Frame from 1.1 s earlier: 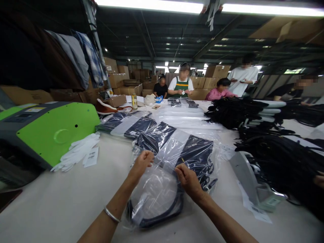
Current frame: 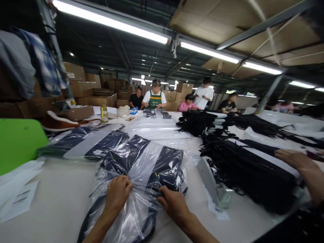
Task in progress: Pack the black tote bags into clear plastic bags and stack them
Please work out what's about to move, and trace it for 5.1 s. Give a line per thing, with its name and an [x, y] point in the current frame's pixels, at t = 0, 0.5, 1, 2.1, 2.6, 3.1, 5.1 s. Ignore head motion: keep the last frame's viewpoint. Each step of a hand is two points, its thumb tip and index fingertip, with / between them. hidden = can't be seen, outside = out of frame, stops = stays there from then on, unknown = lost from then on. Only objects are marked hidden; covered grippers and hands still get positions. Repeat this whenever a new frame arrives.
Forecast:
right hand: [162, 198]/[161, 193] [220, 179]/[219, 176] [225, 181]/[225, 185] [134, 195]/[136, 195] [134, 185]/[135, 182] unknown

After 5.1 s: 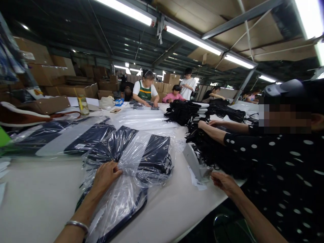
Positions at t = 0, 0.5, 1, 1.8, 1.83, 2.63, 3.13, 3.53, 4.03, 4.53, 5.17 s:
black tote bag in clear plastic bag: [128, 169] [129, 170] [129, 171] [127, 170] [125, 171] [116, 179] [99, 191] [104, 194] [103, 194] [106, 192] [102, 197]
left hand: [118, 172]/[116, 175] [117, 172]/[116, 173] [116, 172]/[117, 172] [109, 170]/[109, 167] [104, 171]/[103, 168] [62, 210]/[62, 207] [133, 194]/[135, 185] [164, 201]/[164, 185] [161, 198]/[165, 189] [171, 219]/[171, 202] [166, 210]/[170, 201]
right hand: [212, 177]/[215, 182] [135, 175]/[137, 176] [123, 172]/[121, 165] [142, 157]/[141, 150] [146, 159]/[145, 153] [164, 153]/[168, 152] [173, 183]/[167, 175] [173, 194]/[169, 182] [168, 188]/[163, 175] [174, 203]/[172, 196] [171, 207]/[172, 200]

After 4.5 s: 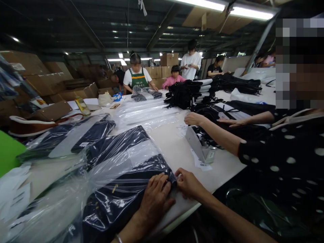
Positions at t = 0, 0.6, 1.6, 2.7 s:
black tote bag in clear plastic bag: [109, 181] [102, 187] [103, 184] [106, 178]
left hand: [174, 199]/[172, 184] [166, 192]/[170, 184] [164, 187]/[167, 181] [162, 193]/[168, 185]
right hand: [177, 184]/[175, 179] [170, 189]/[173, 182] [168, 177]/[171, 178] [204, 138]/[205, 143]

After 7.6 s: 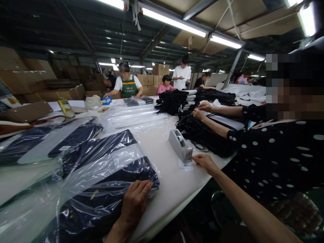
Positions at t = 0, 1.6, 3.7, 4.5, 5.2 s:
black tote bag in clear plastic bag: [91, 179] [83, 186] [104, 194] [94, 183] [95, 181]
left hand: [143, 190]/[153, 184] [143, 183]/[149, 175] [17, 224]/outside [117, 235]/[125, 221] [115, 225]/[124, 214]
right hand: [192, 155]/[197, 159] [153, 180]/[157, 172] [148, 213]/[153, 207] [126, 229]/[128, 210] [126, 228]/[133, 194]

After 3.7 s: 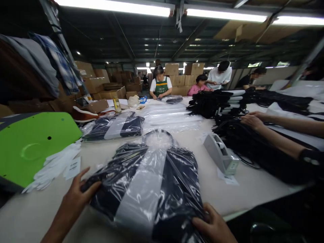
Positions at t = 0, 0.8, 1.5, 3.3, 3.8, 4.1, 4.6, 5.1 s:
black tote bag in clear plastic bag: [149, 179] [145, 168] [144, 166] hidden hidden hidden [142, 166] [142, 165]
left hand: [99, 180]/[88, 170] [165, 219]/[171, 209] [161, 209]/[168, 203] unknown
right hand: [190, 211]/[192, 208] [173, 217]/[169, 200] [169, 216]/[171, 188] [230, 155]/[227, 155] [231, 151]/[233, 155] [243, 158]/[245, 163] [236, 175]/[238, 180] [172, 201]/[179, 205]

